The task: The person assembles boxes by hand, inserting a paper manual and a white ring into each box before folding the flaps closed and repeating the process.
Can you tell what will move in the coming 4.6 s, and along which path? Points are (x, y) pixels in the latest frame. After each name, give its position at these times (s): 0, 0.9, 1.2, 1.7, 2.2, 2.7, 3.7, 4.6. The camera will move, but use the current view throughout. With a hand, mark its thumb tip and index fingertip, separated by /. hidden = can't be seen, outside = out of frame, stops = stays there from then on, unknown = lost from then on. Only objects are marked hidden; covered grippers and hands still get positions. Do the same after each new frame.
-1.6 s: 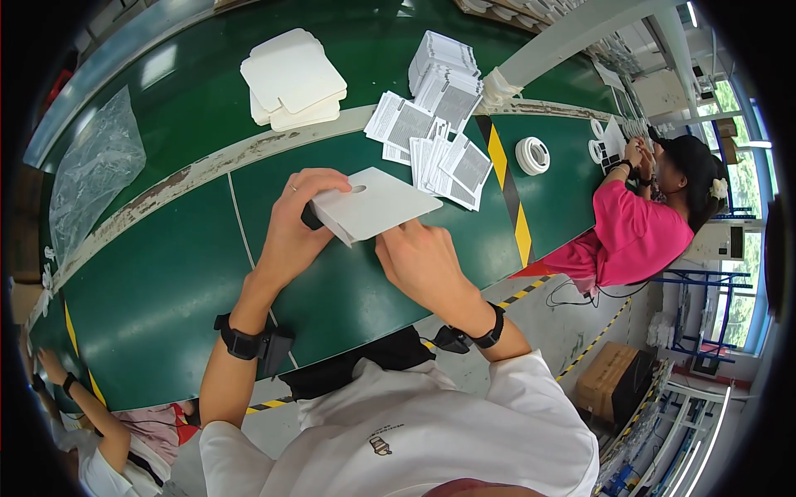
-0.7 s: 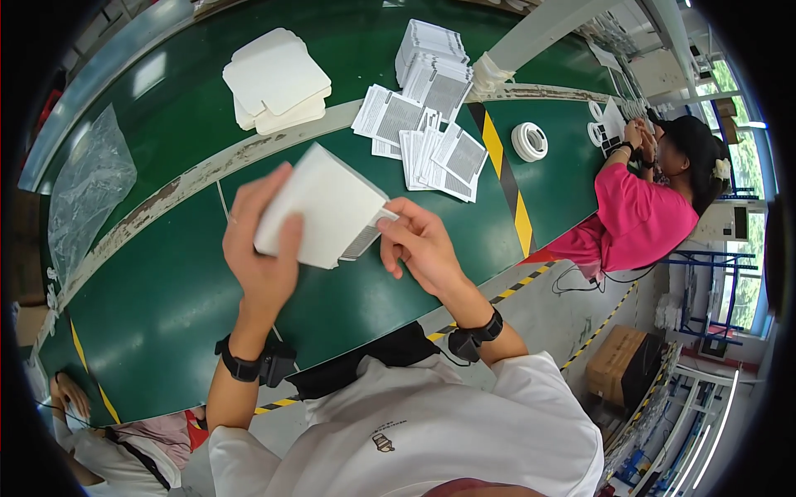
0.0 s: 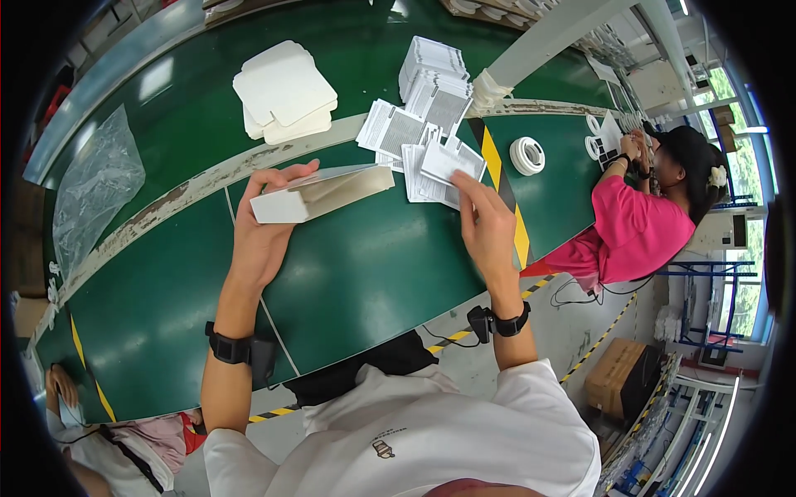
white cardboard box: (323, 193) (336, 204) (336, 200) (350, 211) (316, 207) (243, 169) hidden (92, 311)
white plastic ring: (529, 154) (538, 150) (470, 268) (352, 230) hidden hidden hidden hidden
left hand: (301, 210)/(287, 175) (314, 203)/(295, 188) (316, 207)/(297, 190) (328, 214)/(314, 199) (306, 205)/(301, 185) (252, 201)/(230, 176) (245, 228)/(217, 172) (277, 177)/(272, 140)
right hand: (467, 196)/(459, 180) (536, 163)/(539, 153) (487, 252)/(485, 234) (404, 227)/(392, 219) (355, 230)/(348, 222) (327, 185)/(331, 182) (309, 198)/(300, 198) (313, 135)/(308, 107)

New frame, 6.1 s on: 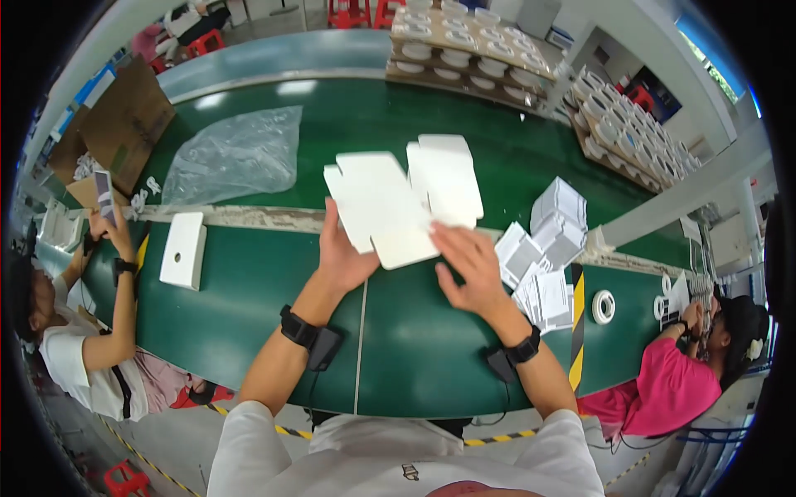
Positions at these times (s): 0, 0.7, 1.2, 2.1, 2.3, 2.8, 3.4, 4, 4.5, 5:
white cardboard box: (379, 209) (429, 239) (450, 283) (447, 267) (449, 271) (449, 273) (476, 238) (426, 231) (427, 233) (430, 250)
left hand: (331, 192)/(388, 178) (402, 224)/(440, 219) (443, 269)/(462, 252) (423, 240)/(422, 214) (423, 240)/(422, 227) (425, 235)/(427, 233) (394, 218)/(395, 231) (404, 235)/(412, 222) (406, 236)/(413, 221) (420, 258)/(424, 239)
right hand: (445, 262)/(439, 232) (451, 260)/(452, 234) (462, 265)/(468, 244) (467, 241)/(462, 231) (469, 238)/(462, 237) (473, 238)/(466, 247) (509, 234)/(504, 233) (466, 255)/(447, 246) (464, 251)/(499, 210) (463, 259)/(483, 206)

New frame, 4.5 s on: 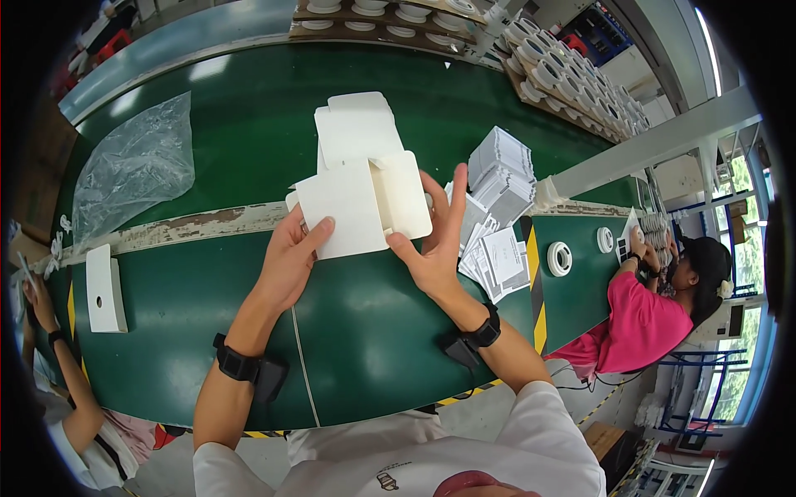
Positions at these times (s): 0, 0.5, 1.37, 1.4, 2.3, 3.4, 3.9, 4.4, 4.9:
white cardboard box: (354, 205) (357, 222) (361, 219) (360, 219) (358, 220) (365, 191) (358, 211) (364, 217) (386, 243)
folded paper manual: (504, 255) (504, 255) (504, 255) (504, 255) (504, 255) (504, 255) (504, 255) (497, 252) (416, 298)
left hand: (329, 215)/(336, 194) (350, 237)/(352, 213) (349, 237)/(350, 212) (349, 237)/(349, 212) (351, 239)/(351, 214) (338, 229)/(319, 197) (351, 246)/(341, 220) (349, 255)/(339, 227) (351, 255)/(356, 227)
right hand: (401, 224)/(438, 168) (401, 233)/(417, 166) (405, 223)/(404, 172) (406, 222)/(404, 172) (406, 219)/(407, 170) (388, 222)/(399, 184) (496, 249)/(510, 226) (509, 240)/(517, 217) (467, 319)/(463, 306)

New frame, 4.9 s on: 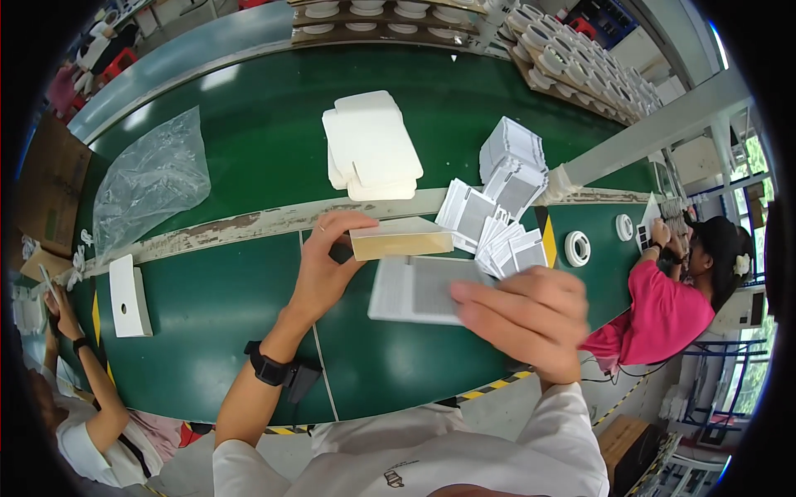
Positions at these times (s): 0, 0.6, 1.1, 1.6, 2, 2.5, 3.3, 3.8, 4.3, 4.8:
white cardboard box: (398, 239) (416, 246) (390, 213) (401, 233) (417, 239) (421, 251) (210, 293) stops
white cardboard box: (372, 142) (372, 142) (372, 142) (372, 142) (372, 142) (372, 142) (372, 142) (373, 148) (358, 150) (347, 143)
white plastic ring: (577, 247) (582, 251) (594, 248) (440, 269) hidden hidden hidden hidden hidden hidden
left hand: (369, 251)/(373, 224) (368, 252)/(376, 224) (359, 232)/(344, 199) (359, 250)/(361, 216) (373, 256)/(377, 223) (375, 271)/(394, 238) (356, 244)/(360, 188) (340, 198)/(346, 168) (322, 182)/(309, 155) (312, 182)/(296, 155)
right hand: (477, 311)/(471, 298) (584, 259)/(597, 243) (584, 258)/(589, 248) (441, 284)/(448, 261) (430, 263)/(428, 256) (415, 271)/(404, 263) (402, 264)/(397, 266) stops

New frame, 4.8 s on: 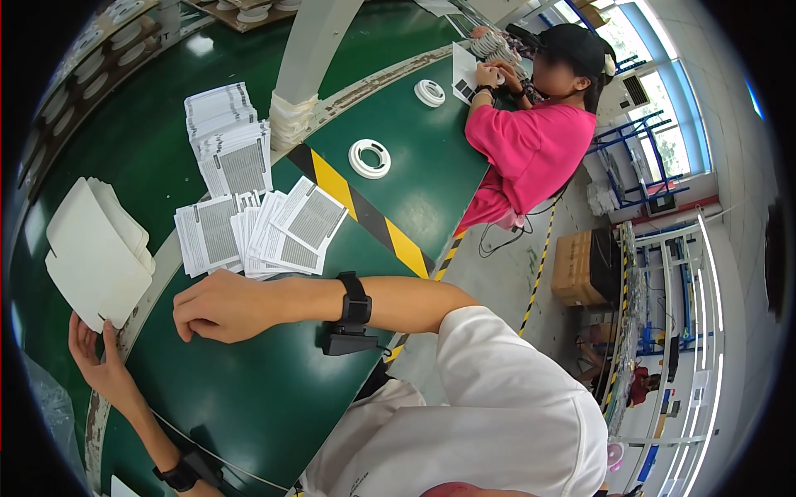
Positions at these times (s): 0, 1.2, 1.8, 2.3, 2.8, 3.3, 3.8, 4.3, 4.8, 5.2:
white cardboard box: (97, 258) (147, 275) (169, 303) (180, 305) (173, 307) (182, 324) (234, 384) (176, 336) (172, 319) (185, 327)
left hand: (101, 322)/(77, 311) (137, 343)/(126, 319) (135, 331)/(125, 308) (157, 333)/(137, 309) (148, 331)/(131, 308) (128, 354)/(134, 316) (168, 387)/(201, 361) (144, 353)/(155, 317) (128, 326)/(106, 297) (139, 328)/(137, 311)
right hand: (201, 328)/(195, 335) (185, 299)/(157, 236) (184, 294)/(174, 245) (189, 275)/(186, 227) (187, 292)/(162, 219) (198, 299)/(171, 239) (203, 351)/(180, 308) (188, 287)/(182, 228) (184, 306)/(157, 250) (184, 305)/(173, 273)

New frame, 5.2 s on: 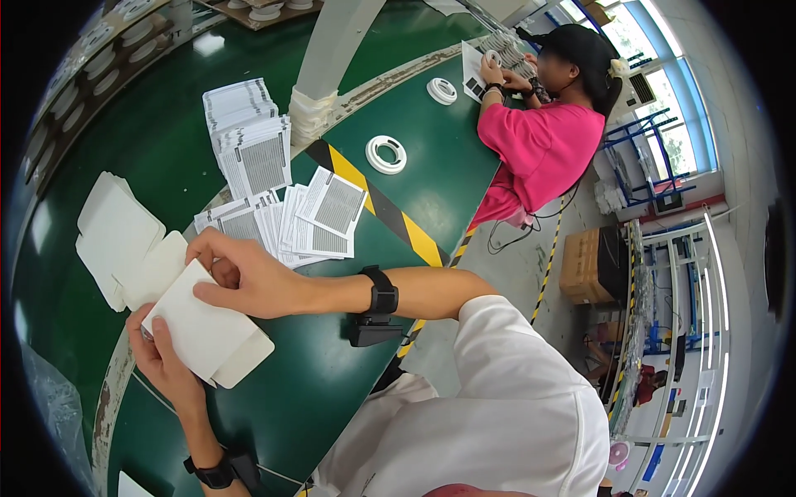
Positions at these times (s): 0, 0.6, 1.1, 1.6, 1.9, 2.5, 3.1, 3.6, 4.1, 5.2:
white cardboard box: (201, 318) (205, 322) (204, 287) (192, 245) (183, 292) (198, 297) (186, 297) (192, 298) (197, 299) (176, 211)
left hand: (155, 320)/(153, 303) (153, 317)/(159, 310) (154, 307)/(153, 290) (186, 305)/(182, 283) (176, 306)/(151, 278) (192, 321)/(170, 285) (177, 322)/(155, 287) (193, 314)/(168, 279) (202, 314)/(174, 279) (159, 308)/(117, 283)
right hand: (203, 295)/(192, 263) (203, 290)/(204, 274) (215, 251)/(206, 229) (234, 225)/(231, 194) (213, 293)/(183, 217) (215, 283)/(188, 214) (211, 284)/(177, 219) (212, 272)/(184, 216) (210, 256)/(181, 216) (219, 220)/(215, 189)

